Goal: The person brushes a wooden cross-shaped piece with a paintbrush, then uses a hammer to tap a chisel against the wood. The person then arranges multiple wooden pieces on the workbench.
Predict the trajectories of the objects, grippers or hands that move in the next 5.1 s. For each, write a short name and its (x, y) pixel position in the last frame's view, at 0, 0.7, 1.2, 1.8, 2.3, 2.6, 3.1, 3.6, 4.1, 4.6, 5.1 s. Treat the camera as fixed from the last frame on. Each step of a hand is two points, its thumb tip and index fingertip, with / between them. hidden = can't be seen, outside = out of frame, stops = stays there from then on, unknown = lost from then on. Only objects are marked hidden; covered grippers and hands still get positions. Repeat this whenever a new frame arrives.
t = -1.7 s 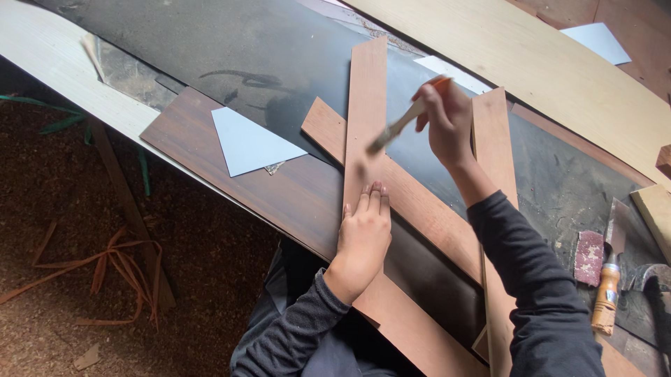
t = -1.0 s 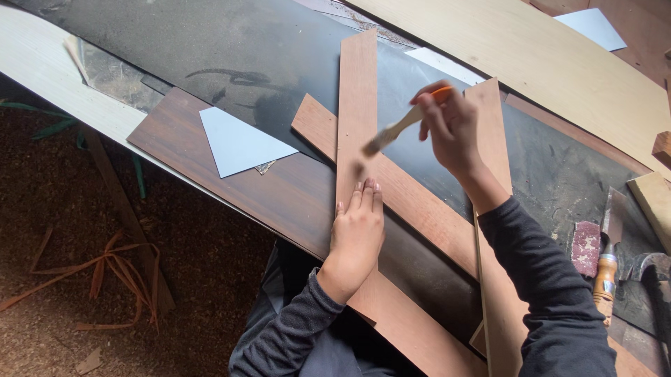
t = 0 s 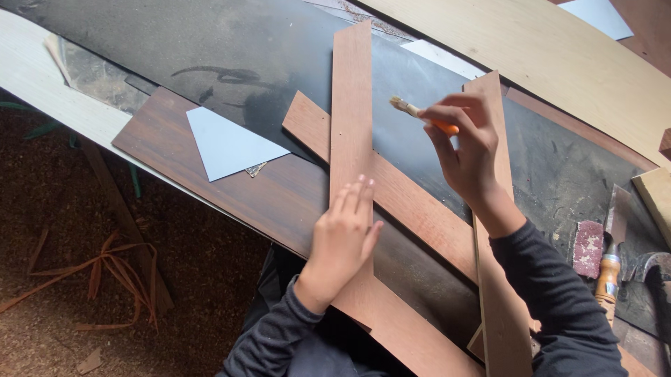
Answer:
paintbrush with orange-tipped handle: (421, 114) (409, 158) (413, 155) (439, 196) (463, 218) (483, 240) (550, 287) (603, 316) (589, 303) (577, 292) (577, 292)
wooden-handled chisel: (611, 256) (611, 256) (611, 256) (611, 256) (611, 256) (611, 256) (611, 256) (611, 256) (611, 256) (611, 256) (633, 268)
left hand: (379, 224)/(366, 182) (373, 220)/(358, 180) (375, 220)/(362, 178) (374, 220)/(369, 178) (414, 249)/(425, 214) (435, 266)/(458, 246) (483, 297)/(516, 272) (507, 317)/(543, 292) (509, 314)/(534, 291) stops
right hand: (424, 121)/(426, 113) (431, 172)/(423, 159) (434, 184)/(427, 168) (455, 228)/(449, 214) (478, 254)/(472, 237) (493, 278)/(489, 260) (551, 329)/(552, 309) (596, 357)/(602, 337) (587, 345)/(596, 323) (609, 319)/(641, 314) (635, 310)/(645, 295)

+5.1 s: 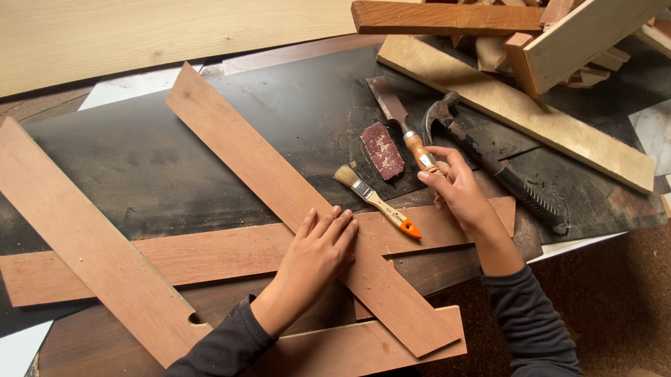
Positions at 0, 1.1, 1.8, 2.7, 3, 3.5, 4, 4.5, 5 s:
wooden-handled chisel: (410, 136) (436, 138) (434, 150) (416, 168) (405, 175) (404, 177) (395, 183) (391, 193) (416, 197)
left hand: (350, 253)/(352, 218) (355, 259)/(351, 218) (354, 262)/(351, 219) (353, 262)/(349, 219) (354, 260)/(349, 219) (353, 257)/(350, 216) (351, 255)/(349, 210) (369, 223)/(374, 187) (425, 214)/(442, 187)
right hand: (420, 176)/(424, 153) (471, 153)/(468, 146) (472, 167)/(450, 156) (444, 195)/(431, 169) (438, 203)/(421, 178) (441, 206)/(422, 180) (433, 214)/(414, 190) (431, 219)/(412, 198) (456, 223)/(444, 207)

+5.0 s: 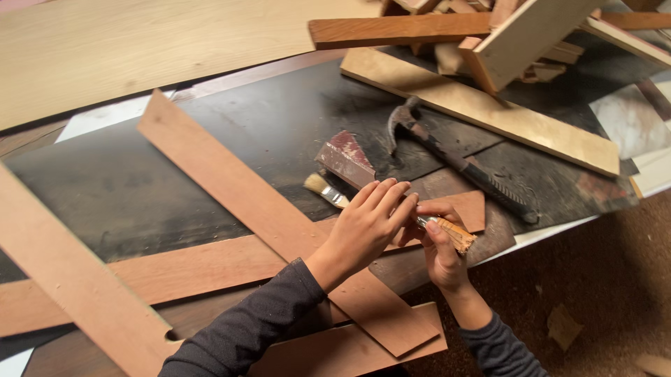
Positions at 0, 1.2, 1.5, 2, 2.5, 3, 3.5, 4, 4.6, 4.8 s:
wooden-handled chisel: (393, 201) (402, 200) (379, 215) (295, 264) (170, 334) outside (182, 312) (183, 312) outside outside
claw hammer with black handle: (459, 164) (445, 162) (439, 165) (354, 191) (264, 238) (263, 238) (323, 219) (304, 233) (259, 255) (258, 257)
left hand: (400, 218)/(412, 190) (407, 214)/(416, 196) (382, 230)/(393, 209) (306, 273)/(305, 261) (195, 333)/(179, 330) (164, 366)/(136, 371) (219, 305)/(224, 295) (220, 310)/(225, 303) (175, 361)/outside (165, 360)/outside
right hand: (432, 224)/(420, 209) (436, 165)/(447, 151) (433, 172)/(445, 162) (362, 206)/(366, 194) (288, 249)/(284, 249) (279, 256)/(280, 250) (329, 233)/(339, 218) (316, 248)/(323, 234) (280, 273)/(282, 264) (279, 273)/(284, 264)

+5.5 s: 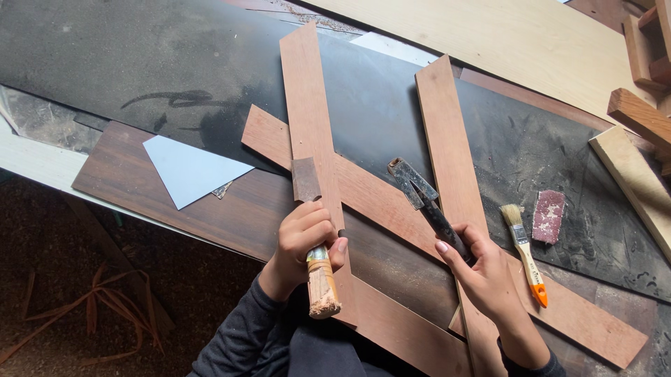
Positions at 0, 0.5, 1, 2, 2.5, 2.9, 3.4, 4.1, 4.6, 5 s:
wooden-handled chisel: (315, 236) (306, 231) (301, 206) (296, 179) (294, 169) (283, 153) (279, 153) (276, 157) (270, 161) (289, 165)
claw hammer with black handle: (437, 220) (423, 212) (431, 287) (397, 289) (399, 325) (383, 281) (380, 280) (358, 274) (338, 288) (370, 283)
left hand: (340, 237)/(327, 244) (332, 224)/(317, 234) (329, 184)/(313, 202) (334, 171)/(313, 180) (333, 165)/(318, 175) (319, 148)/(299, 168) (317, 146)/(300, 166) (318, 152)/(301, 171) (309, 161)/(308, 158) (330, 154)/(301, 173)
right hand: (440, 246)/(443, 243) (433, 242)/(423, 239) (443, 307)/(426, 282) (402, 340)/(393, 316) (398, 371)/(396, 334) (384, 329)/(382, 312) (383, 330)/(380, 308) (364, 323)/(362, 302) (349, 327)/(350, 305) (369, 333)/(366, 294)

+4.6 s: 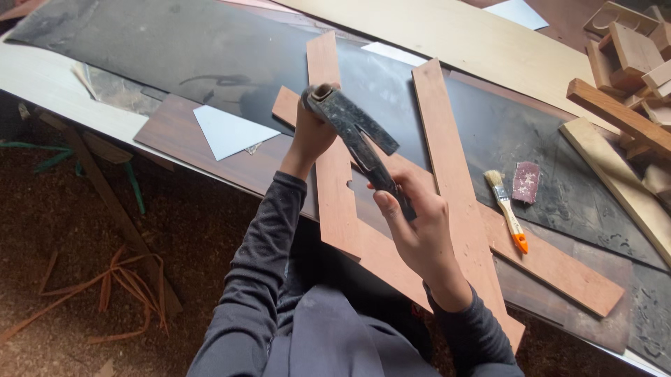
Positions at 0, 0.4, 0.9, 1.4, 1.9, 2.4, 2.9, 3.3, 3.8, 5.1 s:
wooden-handled chisel: (313, 103) (325, 111) (321, 110) (289, 88) (330, 89) (342, 92) (346, 93) (344, 95) (349, 97) (342, 77)
claw hammer with black handle: (369, 162) (391, 162) (380, 159) (431, 162) (432, 166) (435, 167) (423, 161) (402, 141) (413, 144) (435, 150)
left hand: (342, 103)/(341, 102) (357, 102)/(333, 119) (348, 104)/(339, 115) (307, 74)/(307, 85) (353, 81)/(350, 99) (364, 84)/(353, 107) (366, 85)/(352, 109) (371, 90)/(347, 113) (370, 93)/(352, 111) (364, 72)/(351, 95)
right hand: (376, 188)/(376, 180) (390, 197)/(387, 175) (382, 192)/(381, 182) (430, 199)/(421, 191) (432, 203)/(424, 193) (434, 202)/(426, 194) (425, 199)/(417, 189) (406, 179)/(404, 172) (418, 176)/(417, 168) (433, 184)/(426, 174)

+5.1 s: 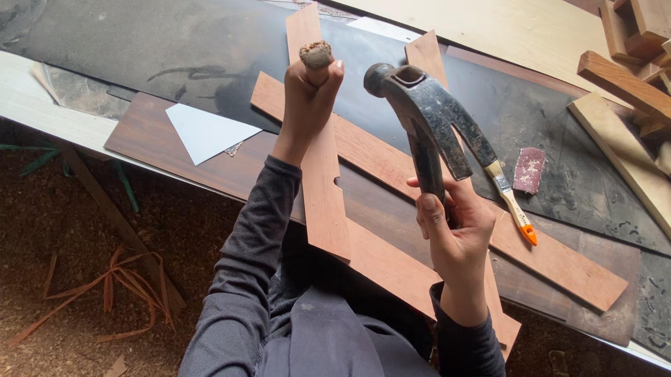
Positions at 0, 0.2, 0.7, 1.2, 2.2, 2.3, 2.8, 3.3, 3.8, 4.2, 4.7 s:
wooden-handled chisel: (317, 69) (320, 70) (326, 68) (322, 72) (329, 73) (328, 73) (311, 53) (320, 61) (324, 64) (321, 64) (324, 72)
claw hammer with black handle: (425, 153) (425, 151) (422, 150) (380, 121) (398, 107) (418, 113) (462, 114) (447, 124) (428, 123) (388, 110) (381, 113)
left hand: (341, 62)/(330, 88) (346, 64)/(329, 93) (350, 61)/(338, 86) (355, 64)/(334, 96) (352, 66)/(332, 93) (350, 65)/(332, 92) (337, 46)/(320, 78) (345, 56)/(330, 84) (349, 58)/(334, 87) (346, 54)/(330, 82) (354, 64)/(330, 94)
right hand: (423, 194)/(416, 180) (424, 192)/(417, 178) (423, 189)/(416, 175) (385, 164)/(380, 157) (405, 151)/(401, 148) (420, 155)/(415, 152) (461, 165)/(446, 156) (446, 169)/(435, 155) (430, 167)/(422, 153) (391, 150)/(388, 146) (387, 149)/(385, 146)

